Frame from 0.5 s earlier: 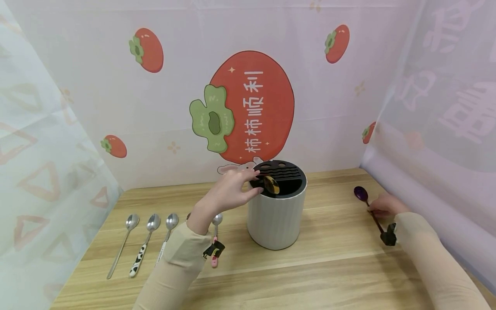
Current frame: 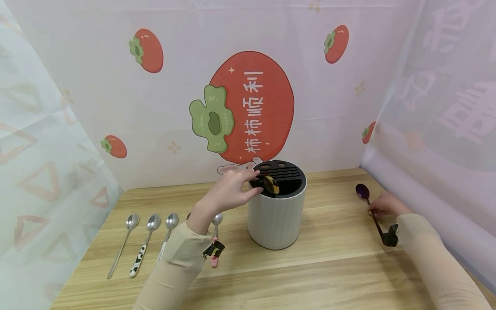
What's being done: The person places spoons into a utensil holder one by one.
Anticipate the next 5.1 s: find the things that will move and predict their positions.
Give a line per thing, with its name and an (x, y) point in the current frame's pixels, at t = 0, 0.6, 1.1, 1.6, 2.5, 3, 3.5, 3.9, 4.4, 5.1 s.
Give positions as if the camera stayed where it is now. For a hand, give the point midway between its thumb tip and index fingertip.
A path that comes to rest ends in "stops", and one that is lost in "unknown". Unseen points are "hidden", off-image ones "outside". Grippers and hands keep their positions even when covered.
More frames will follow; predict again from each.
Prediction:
dark purple long-handled spoon: (372, 212) (373, 209) (372, 206) (369, 202) (358, 196) (354, 193) (349, 191) (345, 189) (339, 187) (332, 183)
right hand: (372, 211) (374, 207) (372, 203) (367, 199) (356, 191) (352, 187) (347, 185) (343, 183) (337, 180) (331, 176)

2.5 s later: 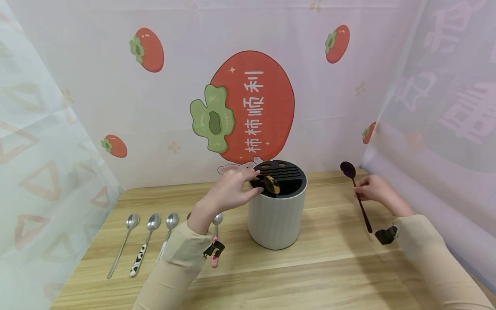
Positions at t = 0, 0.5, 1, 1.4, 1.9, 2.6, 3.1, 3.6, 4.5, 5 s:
dark purple long-handled spoon: (358, 196) (354, 193) (349, 191) (345, 190) (340, 187) (333, 183) (330, 179) (327, 174) (322, 168) (319, 162)
right hand: (356, 191) (352, 187) (347, 185) (343, 183) (338, 180) (331, 176) (328, 173) (326, 168) (320, 162) (318, 157)

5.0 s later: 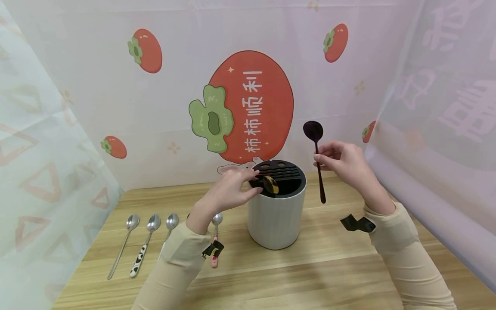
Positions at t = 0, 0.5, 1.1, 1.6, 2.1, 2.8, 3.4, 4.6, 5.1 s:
dark purple long-handled spoon: (318, 162) (315, 154) (308, 147) (306, 142) (303, 141) (297, 152) (297, 157) (283, 187) (283, 187)
right hand: (317, 156) (315, 149) (310, 142) (307, 138) (303, 137) (298, 148) (299, 155) (305, 168) (304, 169)

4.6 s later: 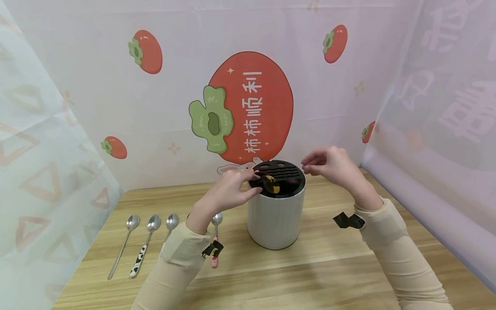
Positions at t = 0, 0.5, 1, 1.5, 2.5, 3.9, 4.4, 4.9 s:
left hand: (261, 186) (261, 185) (261, 185) (261, 185) (261, 185) (228, 201) (222, 213) (220, 222)
right hand: (304, 168) (303, 170) (297, 181) (294, 185) stops

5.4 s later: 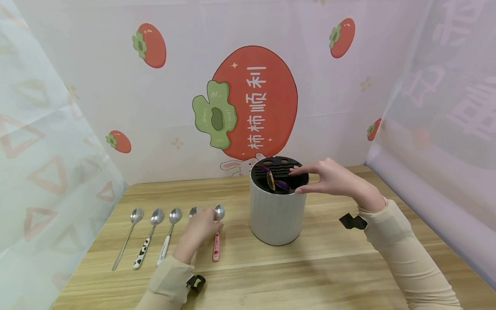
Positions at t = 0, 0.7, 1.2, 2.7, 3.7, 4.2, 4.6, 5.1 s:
pink-handled steel spoon: (218, 232) (218, 232) (218, 233) (217, 232) (217, 230) (217, 226) (219, 215) (222, 204)
left hand: (220, 227) (218, 230) (218, 231) (218, 231) (218, 230) (216, 224) (220, 213) (223, 201)

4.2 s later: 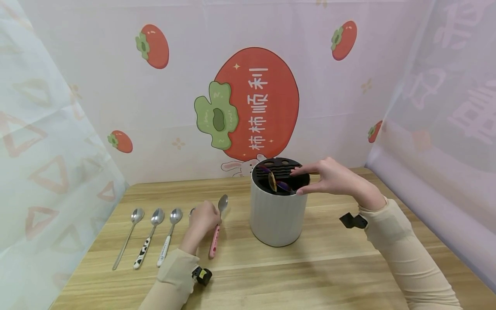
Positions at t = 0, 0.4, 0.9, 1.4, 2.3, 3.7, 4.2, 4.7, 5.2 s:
pink-handled steel spoon: (218, 226) (220, 215) (223, 205) (227, 195) (233, 175) (243, 154) (247, 153) (253, 153) (255, 160)
left hand: (217, 224) (221, 214) (224, 201) (227, 191) (232, 172) (241, 151) (245, 149) (250, 150) (254, 156)

